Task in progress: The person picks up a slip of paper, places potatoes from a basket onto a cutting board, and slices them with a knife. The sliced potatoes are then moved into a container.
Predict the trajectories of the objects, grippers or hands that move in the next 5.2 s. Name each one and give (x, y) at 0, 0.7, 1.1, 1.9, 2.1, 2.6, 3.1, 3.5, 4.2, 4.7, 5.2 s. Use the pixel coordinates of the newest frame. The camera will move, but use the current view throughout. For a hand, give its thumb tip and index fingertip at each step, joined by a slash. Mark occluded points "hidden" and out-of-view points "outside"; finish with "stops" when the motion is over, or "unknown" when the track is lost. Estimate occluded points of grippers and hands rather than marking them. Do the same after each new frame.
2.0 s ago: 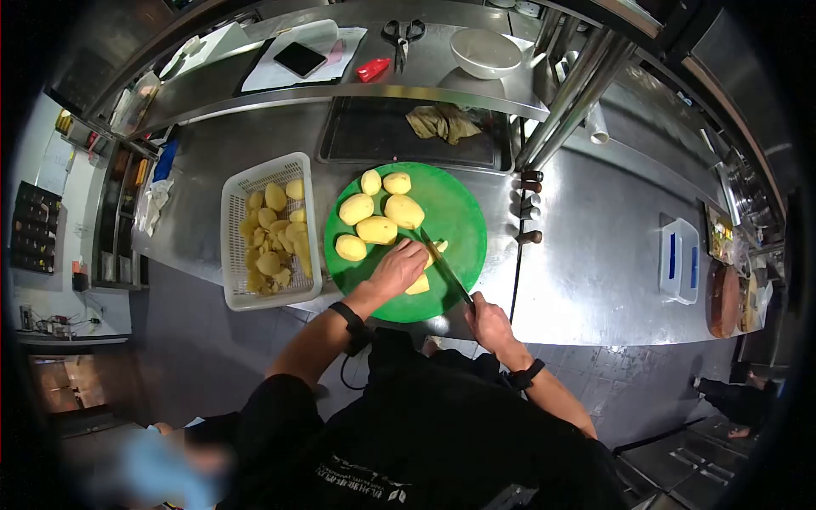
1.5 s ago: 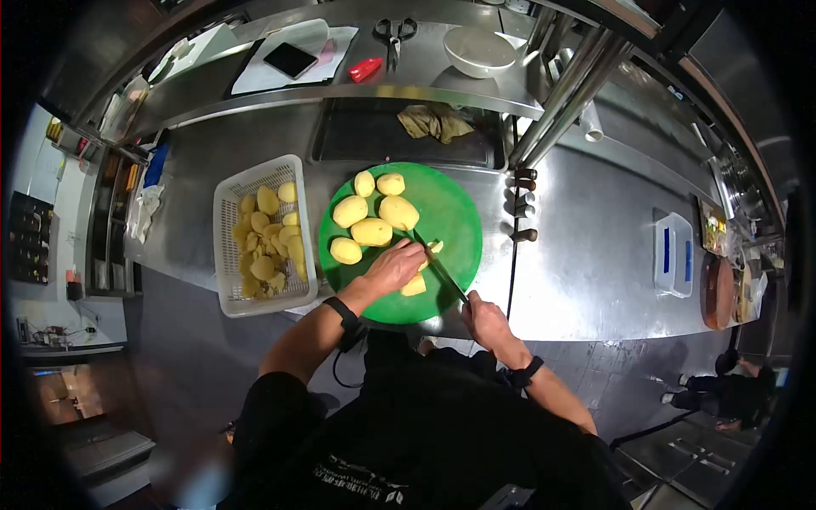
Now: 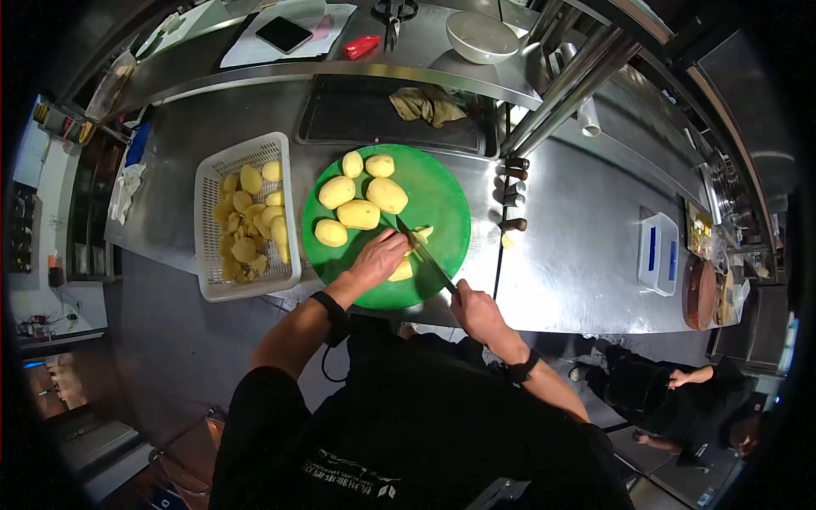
steel cleaver: (427, 256) (424, 257) (422, 258) (420, 260) (419, 263) (421, 268) (421, 265) (423, 268) (426, 273) (437, 262) (474, 267)
peeled potato half: (407, 250) (405, 249) (404, 250) (403, 249) (406, 246) (408, 245) (410, 242) (410, 242) (411, 240) (416, 242) (421, 241)
left hand: (400, 255)/(406, 250) (399, 258)/(403, 253) (397, 259)/(399, 255) (393, 259)/(393, 258) (392, 260)/(393, 258) (392, 262)/(394, 259) (391, 262)/(394, 257) (390, 262)/(393, 258) (390, 263)/(395, 257) (385, 256)/(389, 250) (443, 283)/(446, 238)
right hand: (454, 300)/(462, 294) (449, 301)/(456, 295) (450, 299)/(458, 296) (452, 305)/(461, 301) (447, 304)/(455, 300) (449, 309)/(457, 304) (451, 306)/(459, 301) (452, 309)/(460, 303) (457, 313)/(465, 307) (473, 305)/(480, 293) (505, 294)/(503, 282)

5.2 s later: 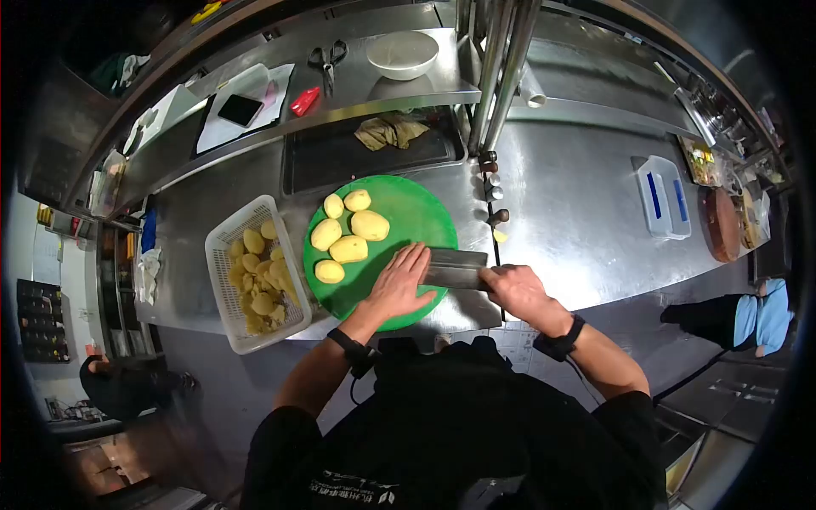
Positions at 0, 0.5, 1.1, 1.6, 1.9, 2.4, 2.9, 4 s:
steel cleaver: (455, 269) (462, 268) (447, 267) (440, 258) (304, 294) (362, 223) (579, 309) (408, 257)
peeled potato half: (407, 258) (412, 257) (423, 249) (414, 237) (254, 265) hidden hidden hidden
left hand: (432, 291)/(425, 250) (416, 275)/(407, 245) (447, 262)/(416, 241) (430, 247)/(415, 231) (266, 266)/(251, 260) (256, 247)/(255, 241) (503, 250)/(506, 241) (268, 325)/(258, 316)
right hand: (492, 287)/(488, 276) (481, 298)/(487, 309) (455, 301)/(460, 312) (447, 303)/(454, 311) (325, 318)/(342, 315) (390, 266)/(398, 271) (564, 345)/(562, 353) (439, 281)/(453, 286)

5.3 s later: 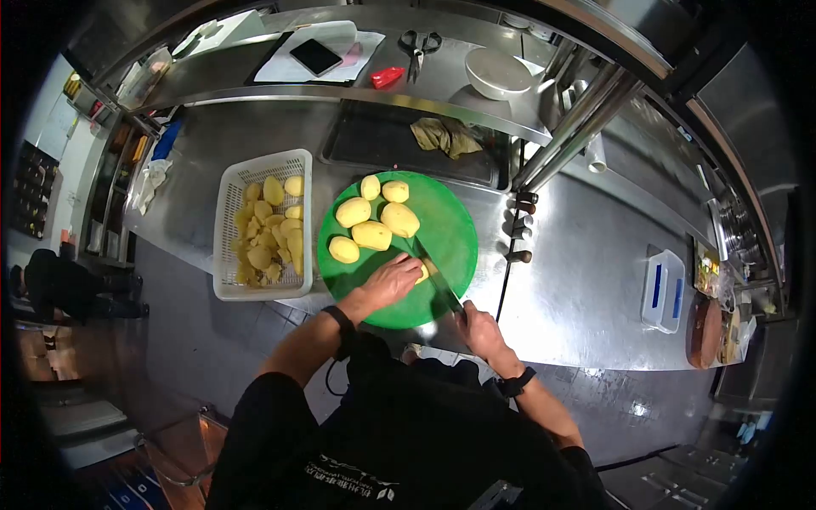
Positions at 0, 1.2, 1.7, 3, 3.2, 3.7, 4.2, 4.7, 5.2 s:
steel cleaver: (437, 277) (437, 284) (435, 282) (430, 287) (434, 282) (433, 287) (429, 290) (431, 297) (436, 298)
right hand: (458, 317)/(466, 315) (460, 324)/(466, 320) (454, 320)/(461, 313) (451, 330)/(459, 325) (457, 328)/(464, 322) (458, 331)/(462, 325) (451, 334)/(457, 330) (454, 337)/(457, 328) (460, 339)/(461, 329)

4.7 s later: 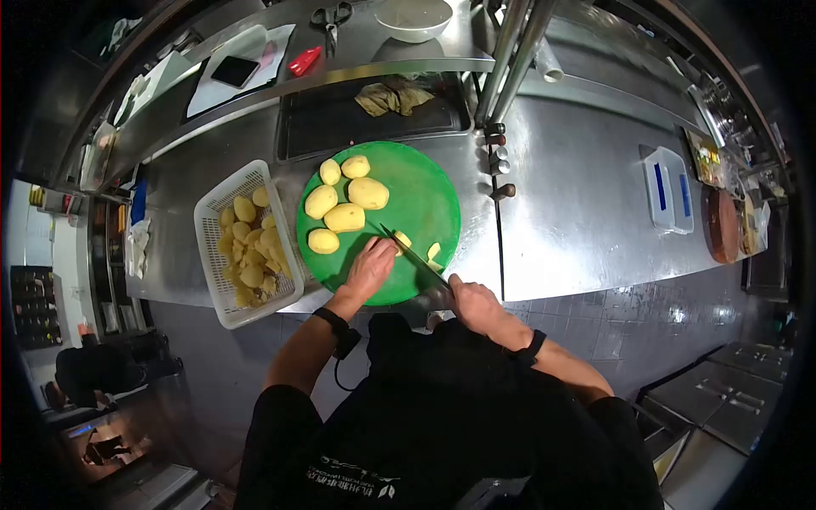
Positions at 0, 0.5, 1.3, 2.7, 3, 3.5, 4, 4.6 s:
steel cleaver: (418, 261) (421, 261) (422, 265) (478, 257) (446, 263) (339, 283) (328, 219) (436, 257)
peeled potato half: (400, 242) (400, 242) (400, 242) (411, 244) (421, 240) (291, 247) (257, 254) hidden
whole peeled potato: (324, 241) (324, 241) (324, 241) (324, 241) (324, 241) (324, 241) (324, 241) (371, 254)
left hand: (393, 256)/(394, 253) (394, 255)/(394, 253) (391, 259)/(393, 255) (420, 254)/(417, 222) (441, 263)/(429, 226) (311, 255)/(297, 235) (261, 247)/(254, 236) (375, 266)/(369, 238)
right hand: (455, 296)/(455, 285) (459, 297)/(458, 286) (455, 302)/(459, 293) (504, 294)/(508, 299) (459, 300)/(458, 306) (353, 308)/(364, 310) (360, 258)/(368, 261) (464, 292)/(473, 289)

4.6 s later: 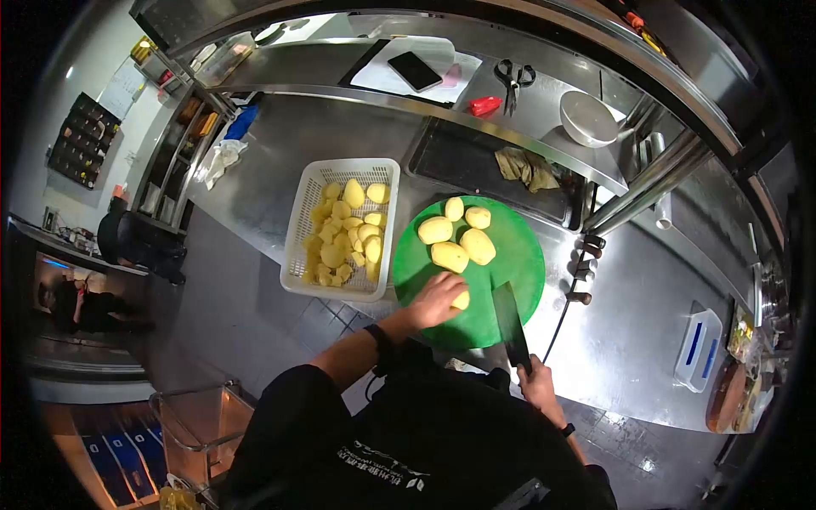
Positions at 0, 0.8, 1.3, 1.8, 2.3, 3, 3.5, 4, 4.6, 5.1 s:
steel cleaver: (511, 326) (506, 323) (499, 323) (486, 322) (487, 321) (529, 341) (536, 322) (521, 318) stops
peeled potato chunk: hidden hidden hidden hidden hidden (494, 307) (479, 296) (494, 303) stops
left hand: (459, 310)/(467, 285) (355, 262)/(347, 246) (341, 262)/(335, 247) (348, 234)/(355, 218) (345, 232)/(349, 219) (493, 311)/(499, 305) (472, 295)/(484, 287) (489, 311)/(494, 296) (492, 309)/(495, 308) (492, 310)/(495, 309)
right hand: (519, 365)/(526, 365) (521, 361)/(528, 359) (506, 362)/(514, 365) (488, 365)/(499, 365) (485, 362)/(496, 364) (523, 372)/(524, 368) (531, 364)/(533, 358) (529, 362)/(536, 357) (537, 360)/(542, 356) (529, 360)/(535, 356)

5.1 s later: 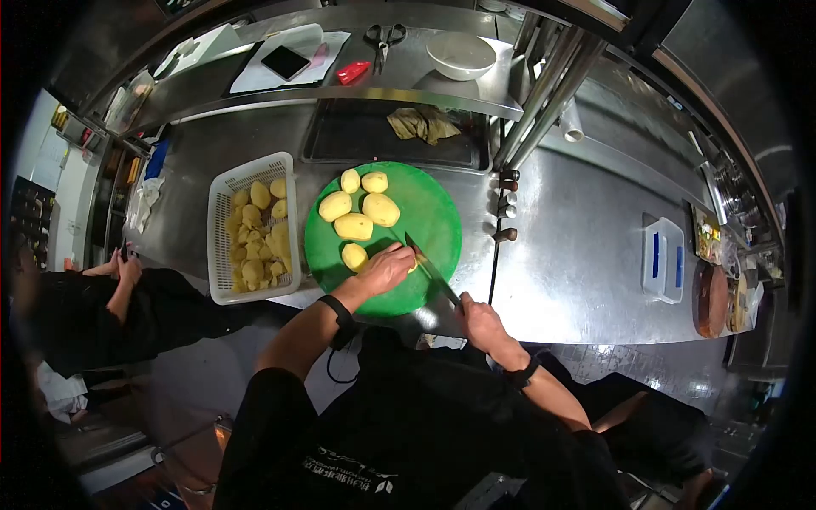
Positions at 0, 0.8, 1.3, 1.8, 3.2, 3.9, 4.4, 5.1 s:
steel cleaver: (432, 270) (428, 271) (427, 273) (426, 273) (423, 279) (422, 279) (422, 284) (445, 283)
right hand: (460, 310)/(466, 305) (453, 312)/(461, 304) (452, 313)/(458, 308) (453, 315)/(460, 309) (448, 322)/(456, 314) (449, 322)/(456, 316) (446, 322)/(452, 315) (477, 310)/(469, 291)

